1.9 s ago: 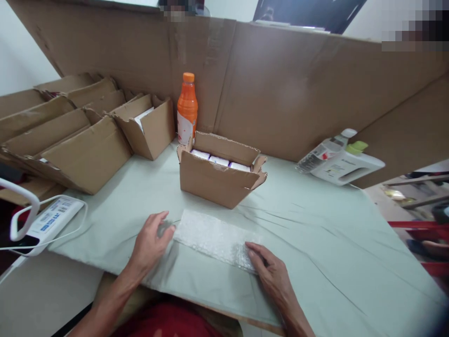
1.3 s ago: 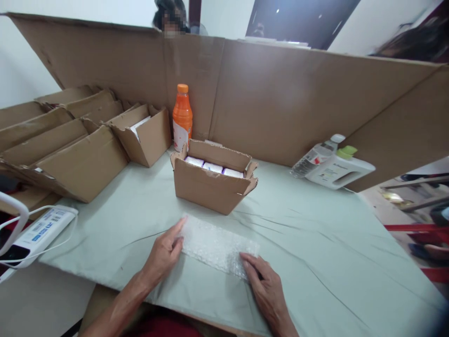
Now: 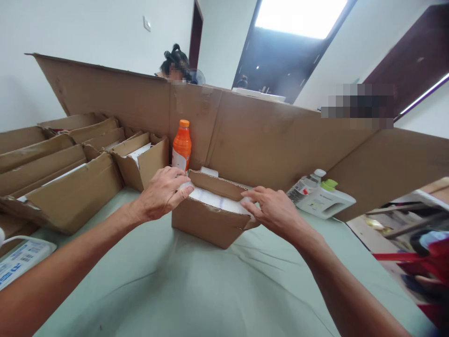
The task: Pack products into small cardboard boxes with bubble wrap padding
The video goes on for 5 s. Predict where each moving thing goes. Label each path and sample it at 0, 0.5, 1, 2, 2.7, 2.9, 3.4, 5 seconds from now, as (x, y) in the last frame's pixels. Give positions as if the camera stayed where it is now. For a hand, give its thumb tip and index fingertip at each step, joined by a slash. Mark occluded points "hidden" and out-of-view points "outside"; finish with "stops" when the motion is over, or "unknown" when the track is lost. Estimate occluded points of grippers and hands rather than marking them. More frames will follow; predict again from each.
small cardboard box of purple-and-white packs: (212, 212) (212, 212) (215, 211) (116, 212) (98, 195) stops
wide bubble wrap sheet: (216, 199) (92, 187) (92, 187) (92, 187) (92, 187) (92, 187) (92, 187) (75, 168)
left hand: (192, 186)/(192, 188) (197, 184)/(195, 190) (189, 210)/(188, 196) (104, 262)/(74, 247) (102, 248)/(82, 233) (124, 240)/(131, 228) (157, 198)/(156, 193) (155, 207)/(160, 201)
right hand: (243, 200)/(241, 202) (253, 195)/(247, 200) (233, 232)/(236, 227) (149, 208)/(157, 190) (125, 232)/(128, 215) (124, 280)/(119, 258) (112, 176)/(109, 174) (81, 155)/(80, 154)

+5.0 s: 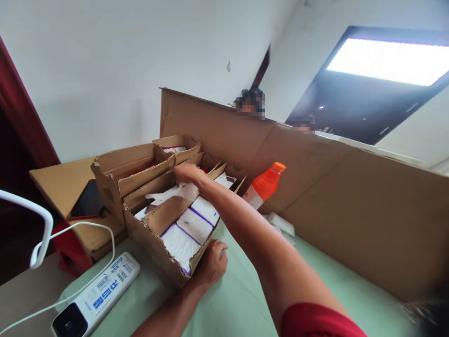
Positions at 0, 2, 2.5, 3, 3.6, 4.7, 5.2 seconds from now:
wide bubble wrap sheet: (172, 195) (278, 236) stops
short bubble wrap piece: hidden hidden (242, 175) (288, 253) hidden hidden hidden

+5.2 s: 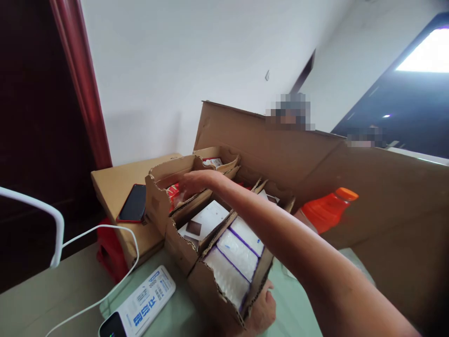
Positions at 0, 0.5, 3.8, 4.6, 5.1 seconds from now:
long bubble wrap strip: hidden (216, 163) hidden hidden (328, 286)

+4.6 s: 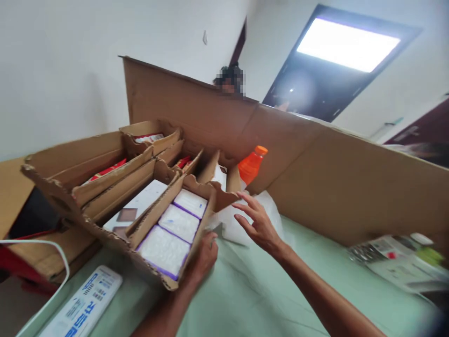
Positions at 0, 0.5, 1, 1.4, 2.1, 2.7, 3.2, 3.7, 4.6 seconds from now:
small cardboard box of purple-and-white packs: (174, 232) (174, 232) (174, 232) (174, 232) (174, 232) (190, 250) outside (261, 311) (247, 284)
long bubble wrap strip: hidden (249, 217) (249, 217) (241, 218) (240, 223) (240, 223) (240, 223) (240, 223) (342, 333)
right hand: (235, 211)/(229, 205) (229, 233)/(224, 222) (211, 207)/(209, 195) (242, 227)/(238, 229) (271, 260)/(265, 245) (277, 316)/(270, 292) (293, 315)/(280, 299) outside/(291, 335) outside

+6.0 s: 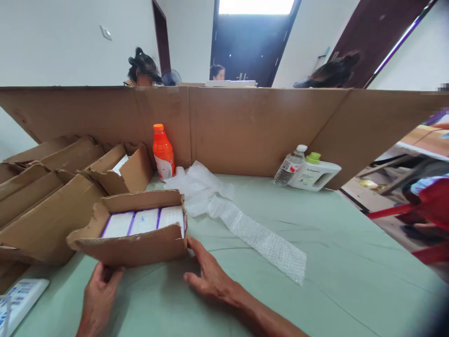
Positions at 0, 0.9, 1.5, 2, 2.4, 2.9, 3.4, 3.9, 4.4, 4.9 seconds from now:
small cardboard box of purple-and-white packs: (135, 230) (144, 228) (145, 228) (172, 211) (179, 206) (175, 208) (174, 210) (178, 206) stops
wide bubble wrap sheet: (199, 180) (199, 180) (199, 180) (199, 180) (209, 169) (233, 273) (236, 285) (229, 263) (189, 308) (174, 290)
short bubble wrap piece: (200, 203) (200, 203) (217, 227) (228, 220) stops
left hand: (126, 263)/(119, 258) (127, 261)/(122, 253) (137, 260)/(126, 255) (159, 239)/(147, 238) (160, 236)/(151, 231) (156, 241)/(148, 227) (154, 231)/(149, 218) (166, 271)/(162, 251) (163, 304)/(165, 271) (154, 290)/(162, 271)
right hand: (187, 276)/(184, 238) (213, 211)/(207, 209) (240, 251)/(228, 241) (234, 206)/(225, 202) (227, 184)/(223, 178) (253, 272)/(248, 260) (209, 234)/(208, 214) (237, 283)/(230, 272) (197, 312)/(193, 306) (175, 285)/(174, 271)

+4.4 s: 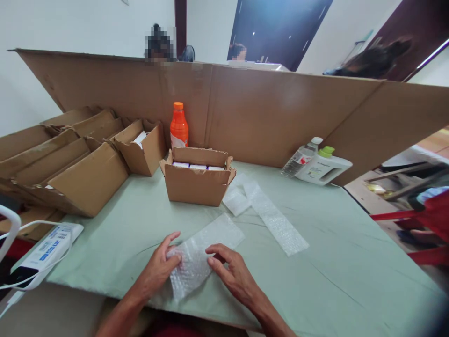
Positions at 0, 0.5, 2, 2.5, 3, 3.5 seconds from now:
wide bubble wrap sheet: (203, 255) (191, 242) (191, 243) (195, 217) (207, 159) (203, 163)
left hand: (181, 251)/(179, 231) (173, 242)/(178, 231) (158, 243)/(154, 231) (154, 227)/(164, 222) (188, 156)/(173, 170) (187, 154)/(181, 160)
right hand: (209, 258)/(205, 256) (191, 239)/(189, 231) (228, 239)/(227, 229) (232, 223)/(224, 220) (225, 160)/(237, 174) (224, 167)/(230, 172)

